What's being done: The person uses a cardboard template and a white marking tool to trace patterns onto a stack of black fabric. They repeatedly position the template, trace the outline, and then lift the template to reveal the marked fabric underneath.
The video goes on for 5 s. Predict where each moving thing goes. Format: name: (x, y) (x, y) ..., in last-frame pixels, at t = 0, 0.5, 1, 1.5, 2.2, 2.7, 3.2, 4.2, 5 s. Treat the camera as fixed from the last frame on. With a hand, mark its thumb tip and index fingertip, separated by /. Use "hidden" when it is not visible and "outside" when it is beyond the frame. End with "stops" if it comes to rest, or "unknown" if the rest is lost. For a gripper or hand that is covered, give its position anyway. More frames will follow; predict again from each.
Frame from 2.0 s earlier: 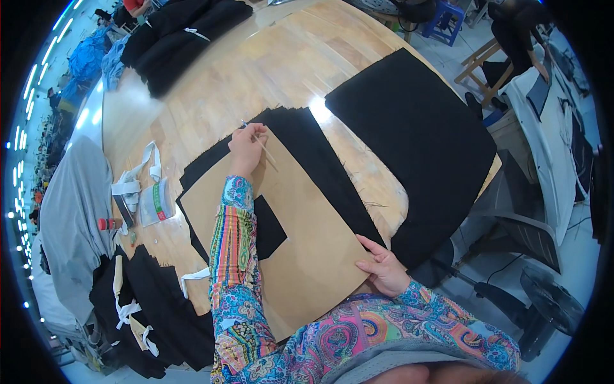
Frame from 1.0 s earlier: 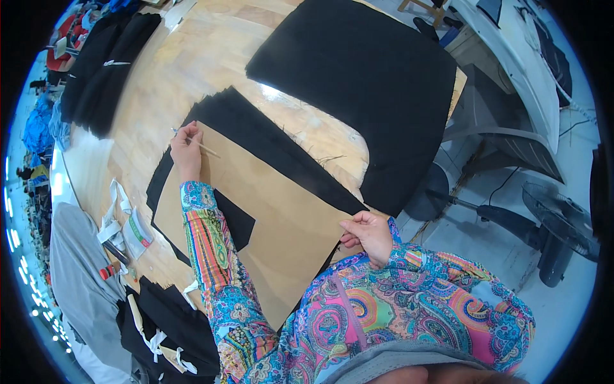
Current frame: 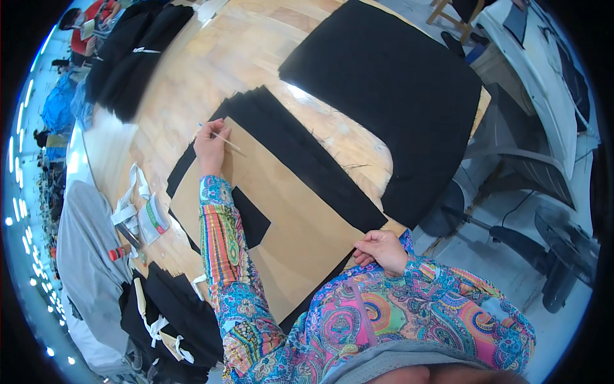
right hand: (356, 243)/(358, 248) (356, 253)/(358, 257) (356, 257)/(359, 259) (361, 247)/(359, 249) (366, 240)/(363, 241) (365, 241)/(363, 244) (365, 237)/(363, 235) (371, 226)/(362, 218) (370, 225)/(361, 217)

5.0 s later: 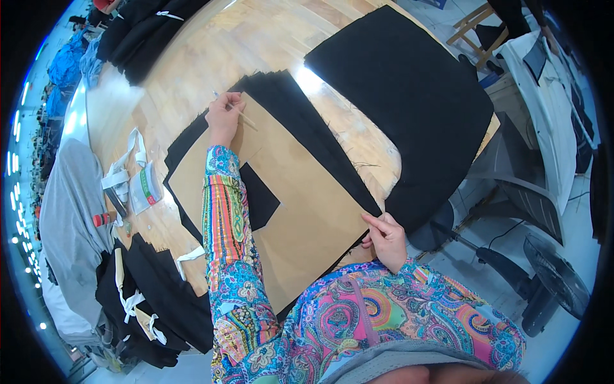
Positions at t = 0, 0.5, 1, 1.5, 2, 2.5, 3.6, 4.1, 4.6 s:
right hand: (369, 225)/(362, 216) (371, 224)/(364, 215) (369, 226)/(367, 219) (336, 208)/(332, 200) (312, 206)/(301, 184) (305, 225)/(289, 190) (306, 225)/(290, 190) (304, 227)/(289, 190) (298, 225)/(285, 189)

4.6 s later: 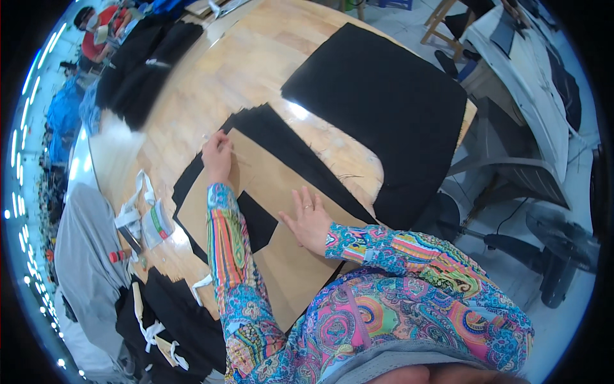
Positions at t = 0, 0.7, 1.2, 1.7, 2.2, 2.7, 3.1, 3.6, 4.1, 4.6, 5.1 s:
thin white marking pencil: (225, 148) (200, 317) (211, 313) (208, 318) stops
left hand: (229, 142)/(225, 138) (193, 314)/(191, 315) (208, 307)/(206, 308) stops
right hand: (300, 242)/(283, 211) (334, 285)/(323, 274) (399, 264)/(396, 270) (394, 260)/(395, 254) (402, 256)/(401, 251) (419, 250)/(419, 247) (427, 247)/(427, 244) (434, 247)/(434, 244) (433, 251)/(433, 249) (432, 256)/(432, 253) (430, 256)/(430, 254)

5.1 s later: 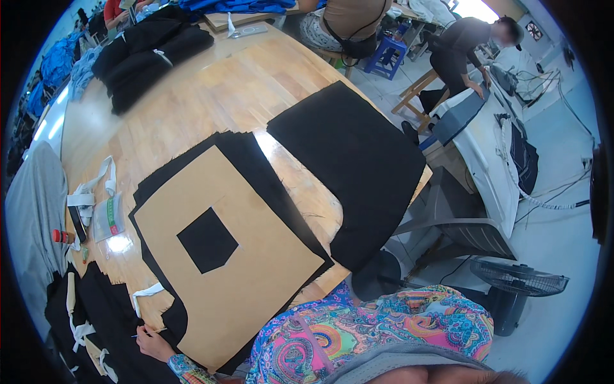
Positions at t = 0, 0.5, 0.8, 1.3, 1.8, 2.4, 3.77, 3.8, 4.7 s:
thin white marking pencil: (143, 334) (143, 334) (142, 333) (143, 333) (143, 333) (150, 187) (204, 168) (204, 169) (208, 166)
left hand: (145, 327)/(143, 328) (145, 326)/(143, 329) (145, 326)/(143, 328) (144, 327)/(143, 329) (145, 326)/(143, 329) (167, 195)/(163, 189) (210, 164)/(206, 156) (210, 164)/(206, 157) (214, 159)/(210, 153)
right hand: (373, 303)/(372, 301) (372, 303)/(371, 302) (371, 303)/(370, 302) (368, 304)/(368, 303) (362, 305)/(362, 303) (326, 256)/(327, 240) (292, 254)/(285, 244) (292, 255)/(285, 245) (295, 249)/(287, 241)

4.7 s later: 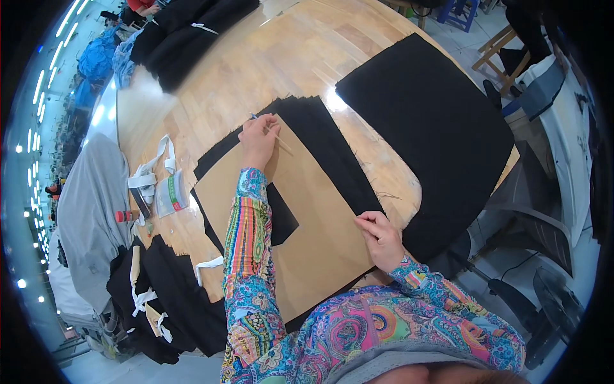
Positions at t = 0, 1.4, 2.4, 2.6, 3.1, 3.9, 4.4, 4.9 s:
thin white marking pencil: (272, 134) (266, 134) (269, 134) (270, 133) (272, 133) (262, 119) stops
left hand: (278, 127)/(274, 121) (271, 126)/(269, 117) (274, 126)/(271, 121) (275, 126)/(272, 122) (277, 125)/(274, 121) (267, 115)/(263, 111) stops
right hand: (364, 231)/(357, 222) (358, 282)/(346, 270) (350, 271)/(342, 253) (343, 258)/(336, 237) (344, 252)/(324, 210) (343, 250)/(325, 210) (341, 244)/(325, 212) (339, 237)/(325, 213)

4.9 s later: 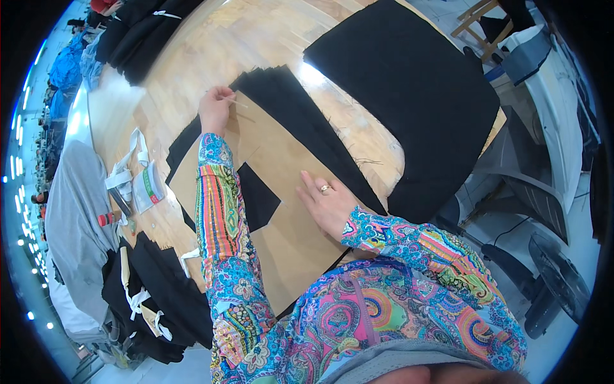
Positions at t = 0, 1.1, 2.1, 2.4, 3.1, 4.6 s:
thin white marking pencil: (228, 100) (231, 103) (230, 102) (232, 101) (233, 102) (219, 180)
left hand: (232, 95)/(230, 93) (235, 94)/(233, 94) (234, 95)/(232, 95) (235, 94)/(233, 94) (237, 94)/(235, 95) (231, 163)/(235, 157)
right hand: (320, 210)/(302, 186) (332, 257)/(306, 237) (336, 266)/(313, 245) (337, 265)/(314, 244) (324, 213)/(308, 194) (318, 195)/(265, 156)

